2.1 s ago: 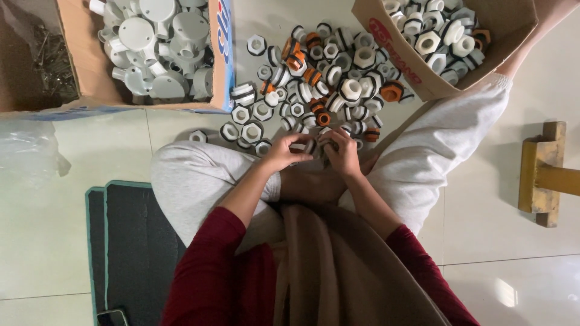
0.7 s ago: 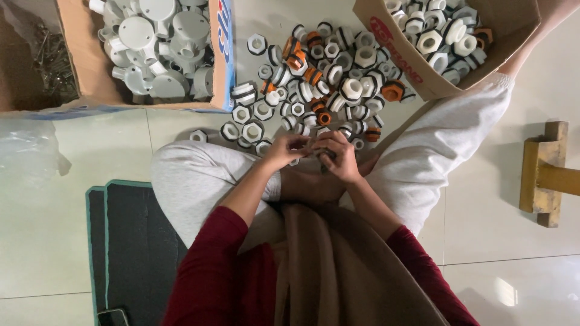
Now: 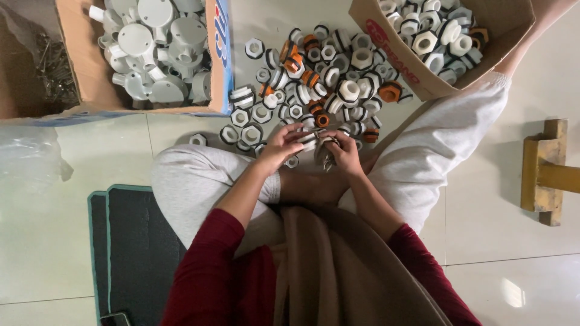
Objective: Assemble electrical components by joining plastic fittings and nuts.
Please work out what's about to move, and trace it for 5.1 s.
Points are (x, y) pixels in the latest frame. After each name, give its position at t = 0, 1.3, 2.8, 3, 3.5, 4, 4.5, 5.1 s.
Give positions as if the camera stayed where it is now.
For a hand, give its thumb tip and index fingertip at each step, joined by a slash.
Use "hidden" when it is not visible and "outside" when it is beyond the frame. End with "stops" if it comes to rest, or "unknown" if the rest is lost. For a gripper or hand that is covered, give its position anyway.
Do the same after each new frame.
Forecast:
small brown cloth: (327, 156) (329, 154) (327, 158) (325, 153) (330, 155) (347, 148) (413, 123) (429, 92)
white hex fitting with black washer: (308, 141) (313, 147) (312, 150) (310, 150) (300, 141) (305, 138) (396, 86) (487, 20)
left hand: (303, 149)/(300, 125) (306, 147)/(312, 140) (306, 161)/(316, 140) (314, 157)/(309, 152) (297, 129)/(295, 138) (317, 147)/(311, 129) (429, 98)/(425, 67) (418, 100)/(422, 69)
right hand: (327, 142)/(320, 132) (327, 144)/(321, 137) (321, 152)/(323, 145) (323, 155)/(319, 143) (330, 146)/(329, 140) (352, 132)/(347, 124) (426, 113)/(419, 114) (458, 83)/(444, 68)

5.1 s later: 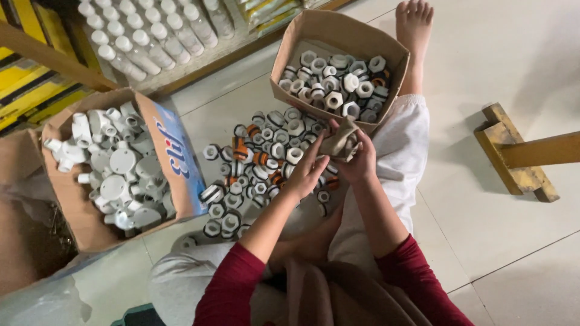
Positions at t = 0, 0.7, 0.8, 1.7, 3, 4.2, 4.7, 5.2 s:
small brown cloth: (340, 142) (287, 226) (285, 224) (272, 222) (282, 223) (286, 219) (292, 224) (289, 218)
small white threaded fitting: hidden (262, 223) (264, 220) (261, 221) (268, 218) (269, 217) (264, 210) (258, 213)
left hand: (328, 155)/(324, 130) (262, 241)/(262, 222) (267, 241)/(266, 224) (269, 224)/(262, 210) (270, 219)/(268, 213) (269, 224)/(265, 209) (267, 221)/(257, 207) (268, 217)/(261, 204)
right hand: (357, 128)/(343, 121) (283, 224)/(285, 207) (287, 222)/(285, 204) (271, 216)/(266, 206) (278, 227)/(276, 210) (284, 207)/(277, 206) (284, 212)/(285, 212) (283, 207)/(278, 204)

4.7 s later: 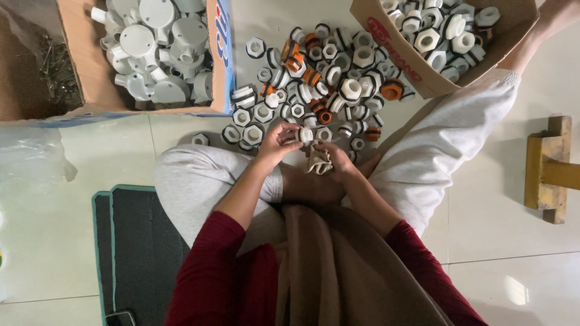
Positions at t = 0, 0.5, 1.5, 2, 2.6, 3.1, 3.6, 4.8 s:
small brown cloth: (318, 160) (330, 153) (327, 151) (327, 150) (321, 154) (320, 156) (324, 151) (327, 156)
small white threaded fitting: (304, 135) (296, 136) (309, 142) (313, 146) (306, 147) (303, 135) (308, 145) (297, 133)
left hand: (304, 147)/(298, 128) (305, 144)/(302, 128) (310, 154)/(307, 134) (307, 148)/(313, 135) (306, 148)/(309, 141) (295, 129)/(304, 126) (310, 152)/(310, 134) (301, 143)/(297, 125)
right hand: (316, 146)/(313, 146) (328, 140)/(324, 134) (322, 140)/(325, 132) (322, 140)/(324, 130) (313, 149)/(311, 140) (315, 149)/(313, 140) (319, 148)/(322, 139) (319, 144)/(321, 141)

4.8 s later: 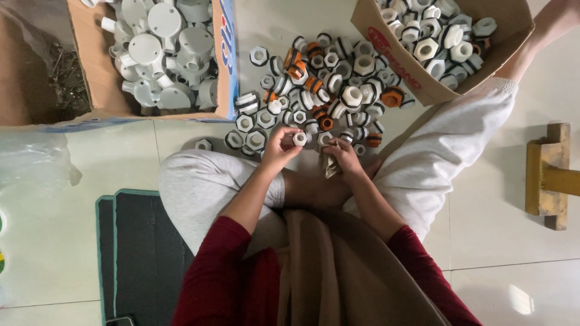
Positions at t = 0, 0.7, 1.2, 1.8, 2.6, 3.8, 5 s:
small brown cloth: (329, 161) (326, 158) (327, 164) (351, 139) (439, 90) (313, 145) (326, 162)
small white threaded fitting: (299, 139) (306, 149) (310, 149) (328, 143) hidden hidden hidden
large white fitting with two black washers: (247, 103) (247, 103) (247, 103) (247, 103) (247, 103) (252, 97) (313, 158)
left hand: (303, 148)/(299, 130) (312, 154)/(311, 141) (312, 157)/(312, 140) (330, 149)/(329, 136) (446, 48)/(427, 28) (266, 117)/(264, 94) (315, 169)/(320, 147)
right hand: (321, 149)/(322, 146) (320, 158)/(324, 149) (320, 151)/(323, 147) (351, 128)/(353, 123) (438, 99)/(454, 83) (310, 146)/(309, 139) (325, 142)/(315, 137)

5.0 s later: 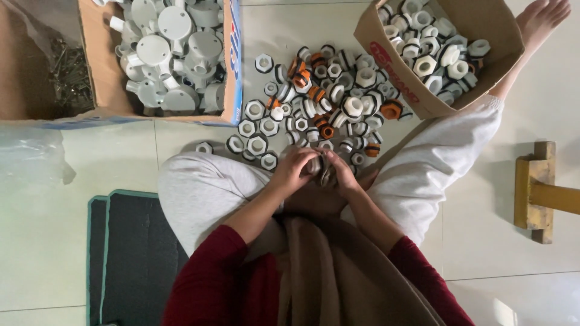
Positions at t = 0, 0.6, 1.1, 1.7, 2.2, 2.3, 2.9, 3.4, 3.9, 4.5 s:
small brown cloth: (324, 169) (326, 153) (330, 167) (330, 168) (327, 164) (324, 164) (333, 154) (327, 164) (323, 153) (315, 153)
large white fitting with two black washers: (311, 165) (306, 147) (313, 153) (312, 153) (310, 152) (309, 153) (303, 151) (308, 158) (305, 160) (302, 155)
left hand: (313, 176)/(319, 155) (299, 145)/(301, 136) (316, 161)/(316, 139) (312, 163)/(318, 139) (318, 164)/(314, 133) (311, 164)/(308, 137) (311, 160)/(301, 135) (313, 167)/(313, 138) (304, 145)/(305, 151) (302, 141)/(302, 146)
right hand: (325, 150)/(314, 145) (323, 159)/(327, 140) (322, 166)/(320, 150) (324, 160)/(321, 148) (322, 166)/(318, 151) (320, 169)/(314, 152) (335, 154)/(331, 144) (322, 162)/(320, 149) (324, 162)/(314, 160) (313, 162)/(312, 147)

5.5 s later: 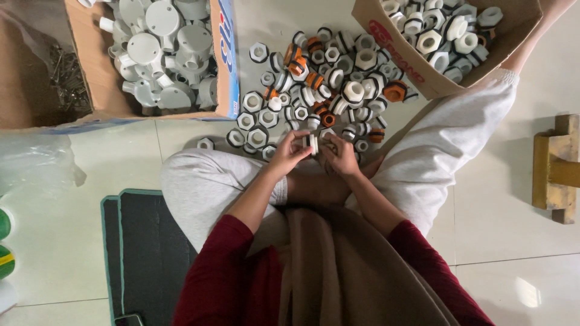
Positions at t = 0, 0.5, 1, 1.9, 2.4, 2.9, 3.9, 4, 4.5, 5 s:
small brown cloth: (327, 152) (339, 146) (321, 150) (333, 147) (334, 139) (330, 149) (330, 153) (328, 153) (325, 152) (328, 157)
left hand: (313, 148)/(308, 133) (310, 147)/(301, 126) (315, 153)/(310, 136) (310, 151)/(308, 128) (310, 150)/(296, 128) (316, 152)/(305, 132) (319, 151)/(313, 146) (321, 144)/(310, 136) (310, 144)/(308, 142) (309, 140)/(300, 126)
right hand: (322, 146)/(323, 138) (339, 137)/(340, 127) (320, 146)/(314, 142) (338, 133)/(335, 130) (338, 138)/(338, 125) (323, 145)/(324, 138) (326, 142)/(325, 136) (323, 146)/(321, 140) (321, 146)/(319, 139) (325, 142)/(323, 143)

